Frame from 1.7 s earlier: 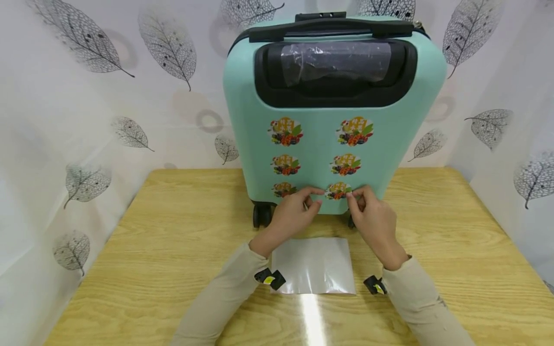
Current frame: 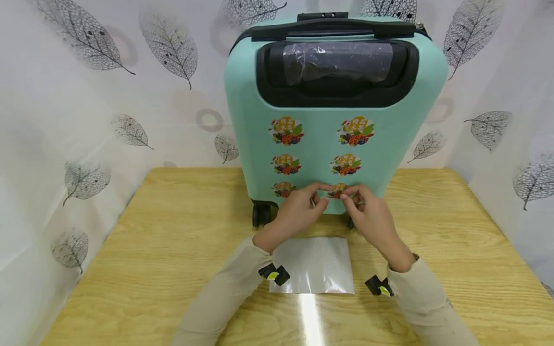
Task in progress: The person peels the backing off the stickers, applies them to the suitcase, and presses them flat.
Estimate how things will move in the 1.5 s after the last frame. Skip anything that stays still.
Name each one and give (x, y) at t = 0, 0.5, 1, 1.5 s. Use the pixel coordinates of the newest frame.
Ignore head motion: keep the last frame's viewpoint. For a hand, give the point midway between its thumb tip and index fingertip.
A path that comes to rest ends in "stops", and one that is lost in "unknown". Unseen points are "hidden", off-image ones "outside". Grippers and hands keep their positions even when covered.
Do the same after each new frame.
left hand: (331, 194) (337, 194) (332, 199) (332, 206)

